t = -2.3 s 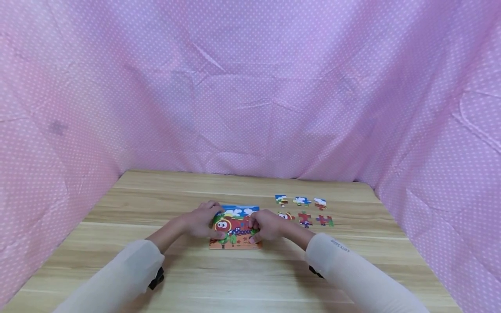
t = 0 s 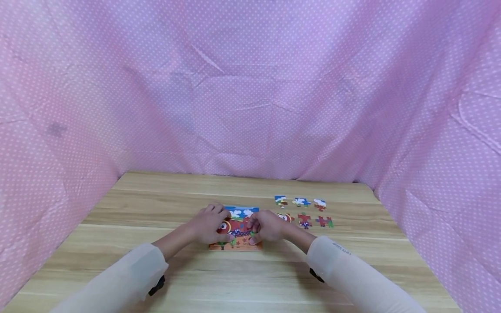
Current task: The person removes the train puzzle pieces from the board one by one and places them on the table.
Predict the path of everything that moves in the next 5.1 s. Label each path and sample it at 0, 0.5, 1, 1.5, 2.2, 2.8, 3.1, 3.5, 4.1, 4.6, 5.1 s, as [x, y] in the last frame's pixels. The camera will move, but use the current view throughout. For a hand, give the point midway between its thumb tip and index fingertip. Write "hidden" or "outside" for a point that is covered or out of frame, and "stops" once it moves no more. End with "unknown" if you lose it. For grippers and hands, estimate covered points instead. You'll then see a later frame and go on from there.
corner puzzle piece with cactus and rock: [252, 242] [252, 242] [252, 241] [251, 237] [253, 235] [257, 234] [263, 232] [274, 231] [294, 232] [314, 234] [329, 239]
left hand: [230, 230] [233, 238] stops
right hand: [246, 238] [246, 238] [246, 238] [246, 238] [248, 234] [254, 225] [261, 224] [273, 223] [295, 225] [316, 227] [330, 233]

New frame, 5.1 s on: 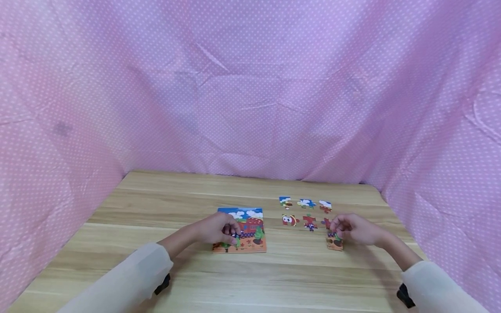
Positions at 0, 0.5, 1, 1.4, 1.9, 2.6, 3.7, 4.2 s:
right hand: [336, 235] [337, 237] [336, 238] [338, 241] [333, 233] [302, 224] [251, 234] [242, 243]

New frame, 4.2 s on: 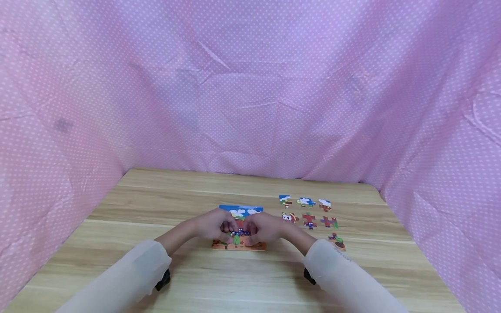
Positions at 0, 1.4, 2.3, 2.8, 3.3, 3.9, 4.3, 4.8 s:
edge puzzle piece with cactus and train wheels: [238, 241] [240, 239] [244, 235] [254, 232] [270, 230] [283, 233] [291, 236] [302, 239]
right hand: [242, 240] [244, 240] [245, 232] [257, 230] [273, 228] [286, 231] [295, 235] [307, 239]

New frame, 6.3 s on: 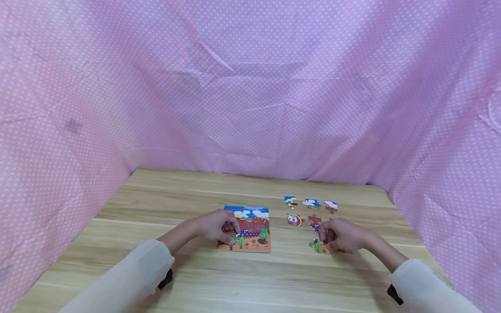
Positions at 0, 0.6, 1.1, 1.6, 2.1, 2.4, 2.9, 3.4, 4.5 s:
left hand: [234, 241] [235, 242] [236, 239] [230, 237] [223, 234] stops
right hand: [325, 247] [321, 247] [304, 238] [283, 233] [263, 232] [251, 236] [236, 243] [231, 243] [232, 242]

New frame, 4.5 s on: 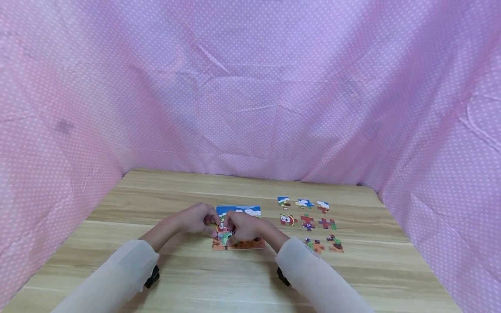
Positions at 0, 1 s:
right hand: [223, 238] [230, 227]

